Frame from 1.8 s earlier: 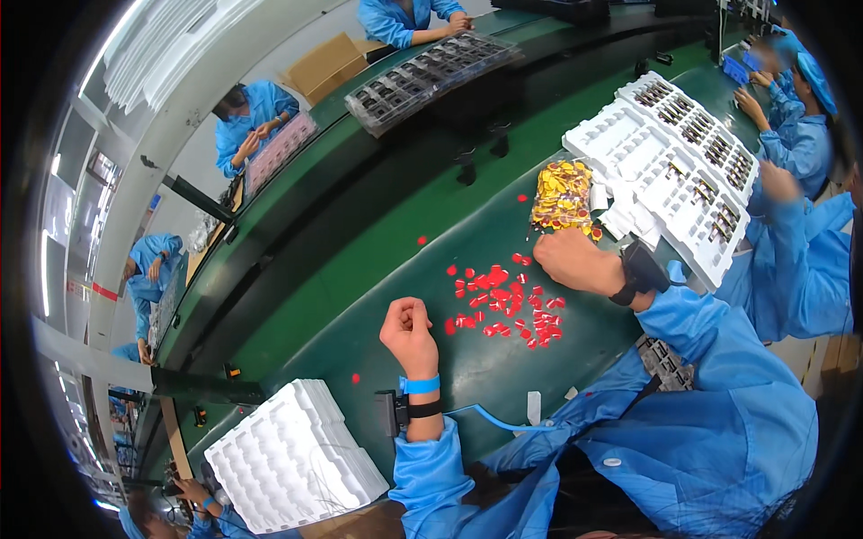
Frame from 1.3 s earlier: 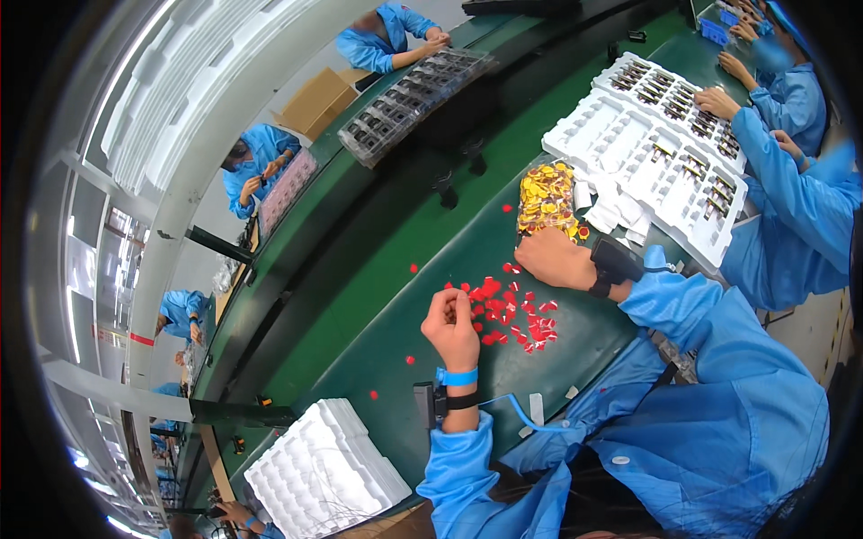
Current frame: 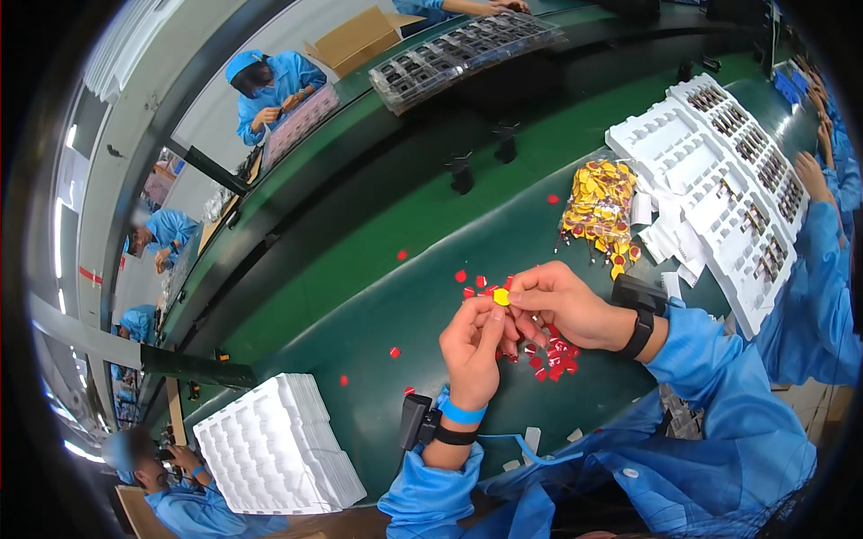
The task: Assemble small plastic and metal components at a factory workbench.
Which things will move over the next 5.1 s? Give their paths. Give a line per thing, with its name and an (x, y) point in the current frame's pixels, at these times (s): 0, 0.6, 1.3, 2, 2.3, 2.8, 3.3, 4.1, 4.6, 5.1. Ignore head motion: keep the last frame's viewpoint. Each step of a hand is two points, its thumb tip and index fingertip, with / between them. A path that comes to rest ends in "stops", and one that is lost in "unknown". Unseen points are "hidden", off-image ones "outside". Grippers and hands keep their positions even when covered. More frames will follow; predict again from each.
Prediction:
black plastic housing: (460, 174) (460, 174) (428, 190) (498, 309) (489, 320) (487, 327) (509, 320) (509, 323) (507, 335) (468, 342)
yellow disc with wire: (502, 296) (555, 213) (532, 234) (514, 296) (496, 336) (495, 344) (512, 342) hidden hidden hidden
left hand: (498, 311)/(507, 306) (495, 307)/(482, 310) (410, 177)/(396, 198) (512, 316)/(507, 303) (519, 337)/(512, 321) (518, 347)/(509, 334) (504, 336)/(510, 335) (478, 322)/(491, 305) (499, 321)/(501, 311) (497, 312)/(500, 302)
right hand: (515, 294)/(519, 314) (554, 220)/(560, 238) (524, 241)/(525, 259) (519, 290)/(523, 306) (523, 328)/(527, 325) (520, 336)/(531, 329) (518, 347)/(500, 292) (528, 343)/(496, 289) (725, 196)/(730, 187) (744, 175)/(746, 173)

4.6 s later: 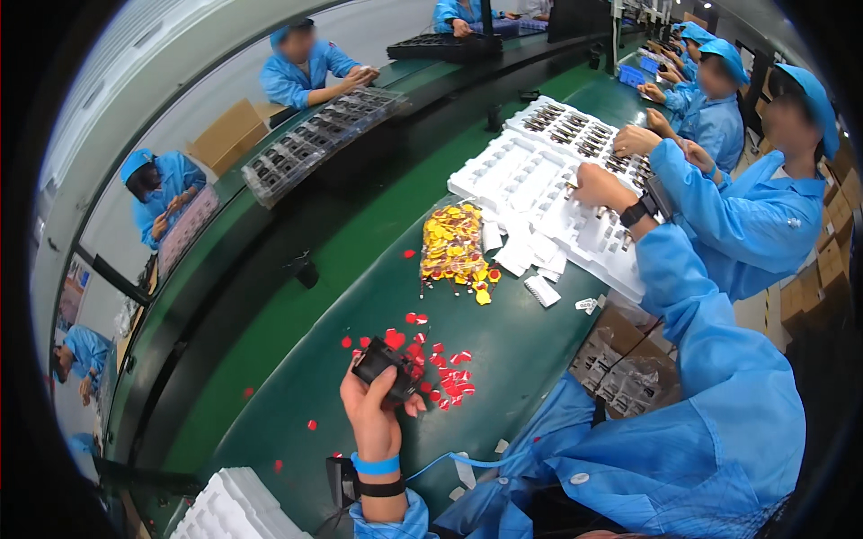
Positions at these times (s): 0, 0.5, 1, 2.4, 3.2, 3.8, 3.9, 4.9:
black plastic housing: (386, 371) (362, 381) (352, 375) (344, 356) (302, 290) stops
yellow disc with wire: hidden hidden hidden hidden hidden (376, 352) (372, 353) (403, 273)
small circuit board insert: hidden hidden (373, 345) (376, 318) hidden hidden hidden hidden
left hand: (388, 368)/(389, 361) (383, 361)/(386, 353) (377, 355)/(373, 363) (360, 355)/(366, 359) (364, 359)/(367, 372) (376, 356)/(393, 365) (372, 358)/(389, 367) (372, 356)/(366, 359)
right hand: (579, 196)/(583, 186) (593, 171)/(595, 169) (390, 352)/(405, 344) (382, 335)/(400, 334) (453, 269)/(456, 261) (408, 333)/(416, 347) (399, 336)/(407, 349) (410, 268)/(421, 283)

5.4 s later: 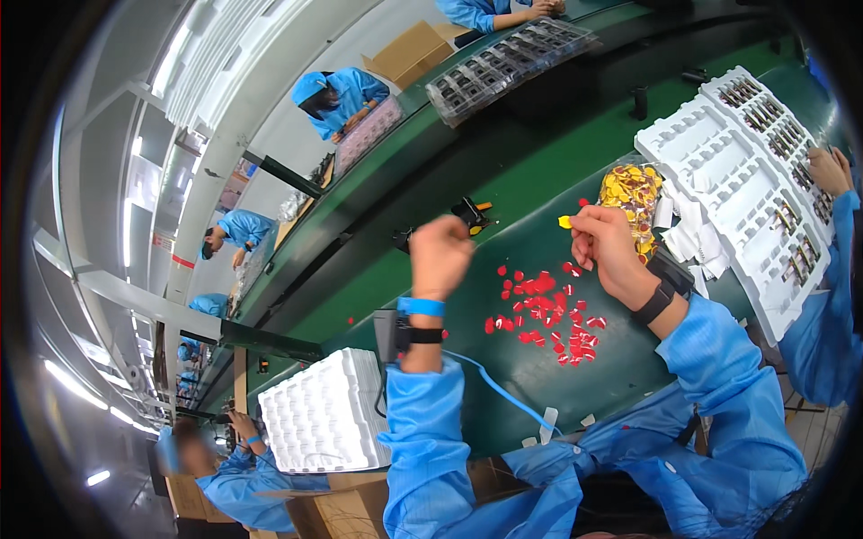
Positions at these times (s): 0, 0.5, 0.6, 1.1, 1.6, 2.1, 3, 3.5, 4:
black plastic housing: (403, 240) (404, 257) (428, 250) (503, 301) (494, 305) (501, 301) (524, 284) (512, 314) (511, 320)
yellow disc with wire: (566, 221) (553, 232) (548, 245) (530, 305) (533, 314) (531, 320) (523, 314) hidden hidden
left hand: (466, 243)/(458, 245) (414, 244)/(402, 257) (427, 249)/(420, 260) (545, 311)/(539, 299) (539, 318)/(536, 308) (521, 314)/(529, 308) (493, 306)/(514, 301) (501, 303)/(510, 304) (525, 307)/(528, 299)
right hand: (573, 218)/(582, 234) (564, 231)/(568, 246) (556, 241)/(561, 256) (540, 299)/(547, 306) (543, 314)/(552, 310) (533, 315)/(522, 277) (529, 319)/(522, 268) (721, 227)/(719, 218) (777, 221)/(785, 214)

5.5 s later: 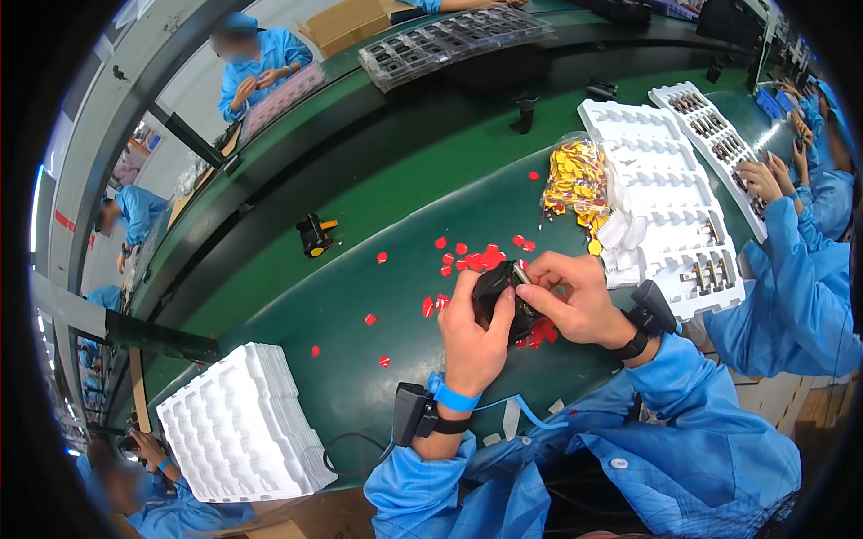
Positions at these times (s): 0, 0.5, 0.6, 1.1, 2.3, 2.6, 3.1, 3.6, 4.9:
black plastic housing: (502, 296) (508, 295) (501, 294) (503, 289) (452, 328) (409, 186) (373, 192) stops
small circuit board insert: (520, 275) (523, 272) (519, 275) (487, 283) (501, 265) (451, 164) hidden hidden hidden
white compartment tray: (661, 209) (661, 209) (661, 209) (661, 209) (661, 209) (661, 209) (661, 209) (679, 170) (675, 191)
left hand: (510, 288)/(499, 283) (511, 290)/(504, 286) (511, 292)/(503, 290) (478, 283)/(475, 279) (496, 281)/(493, 269) (443, 267)/(438, 266) (446, 278)/(447, 283) (464, 281)/(463, 285) (492, 279)/(496, 283)
right hand: (526, 290)/(536, 288) (528, 286)/(535, 287) (524, 290)/(531, 290) (590, 304)/(593, 274) (506, 281)/(518, 284) (446, 162)/(458, 163) (493, 133)/(505, 131) (621, 160)/(615, 137) (557, 215)/(556, 230)

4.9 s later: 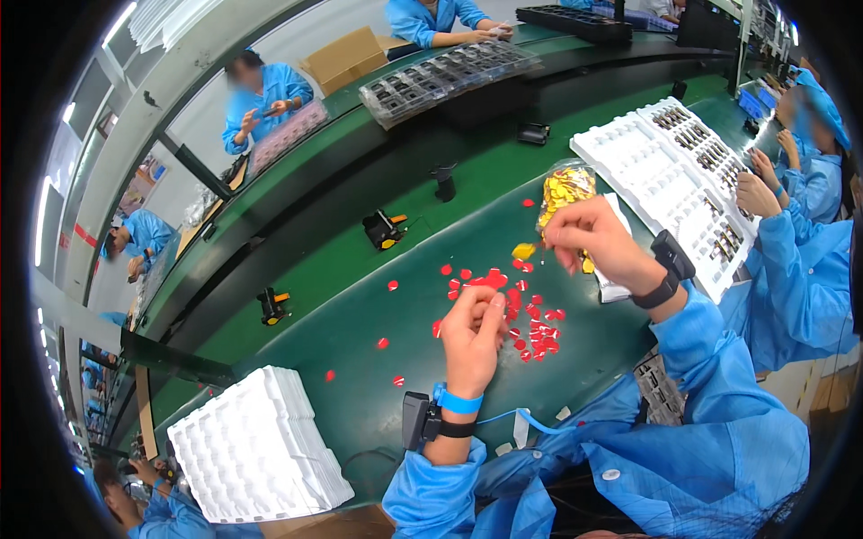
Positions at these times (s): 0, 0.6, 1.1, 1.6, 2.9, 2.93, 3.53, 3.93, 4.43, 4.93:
black plastic housing: (444, 185) (444, 185) (444, 185) (444, 185) (446, 218) (456, 226) (491, 297) (496, 298) (503, 291) (506, 291)
yellow disc with wire: (523, 251) (496, 289) (495, 290) (521, 242) (510, 250) (510, 250) (502, 319) (506, 323) (508, 334) (499, 322)
left hand: (497, 298)/(501, 302) (483, 294)/(500, 304) (491, 300)/(500, 302) (460, 300)/(455, 303) (430, 226)/(424, 241) (433, 233)/(429, 249) (509, 326)/(501, 314) (513, 330)/(505, 319) (500, 325)/(503, 322) (489, 313)/(499, 313)
right hand: (553, 236)/(553, 249) (507, 285)/(510, 299) (506, 285)/(508, 299) (528, 242)/(532, 253) (519, 250)/(521, 263) (520, 249)/(522, 262) (516, 316)/(521, 313) (519, 318)/(527, 314) (512, 329)/(487, 292) (501, 327)/(488, 294)

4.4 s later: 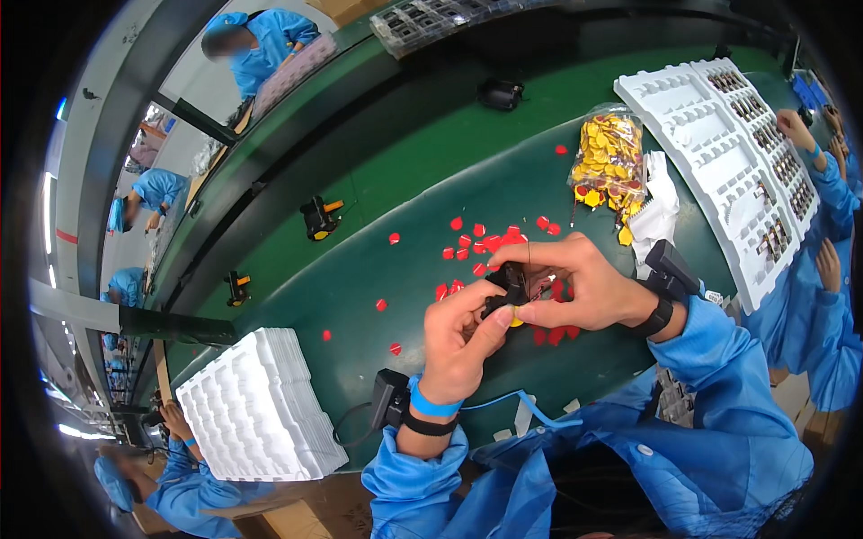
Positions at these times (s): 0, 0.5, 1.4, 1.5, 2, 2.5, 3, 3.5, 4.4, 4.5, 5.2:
black plastic housing: (506, 290) (509, 285) (510, 291) (509, 284) (473, 201) (478, 263) (523, 280) (523, 288) (530, 293) (530, 294) (520, 301)
yellow disc with wire: (515, 321) (506, 301) (538, 314) (522, 315) hidden hidden hidden hidden hidden hidden hidden
small circuit board insert: hidden hidden hidden hidden hidden hidden hidden (760, 178) (602, 281) (588, 283) (540, 263)
left hand: (507, 309)/(511, 303) (494, 292)/(507, 290) (460, 280)/(478, 298) (477, 278)/(490, 299) (449, 212)/(449, 227) (435, 252)/(441, 243) (479, 266)/(488, 253) (494, 271)/(495, 256) (527, 274)/(513, 276) stops
right hand: (520, 316)/(494, 264) (508, 309)/(498, 262) (552, 323)/(500, 248) (544, 323)/(502, 250) (538, 243)/(524, 204) (594, 237)/(590, 224) (753, 190)/(755, 184) (758, 187)/(767, 184) (622, 282)/(636, 286) (602, 289)/(619, 288) (540, 276)/(562, 287)

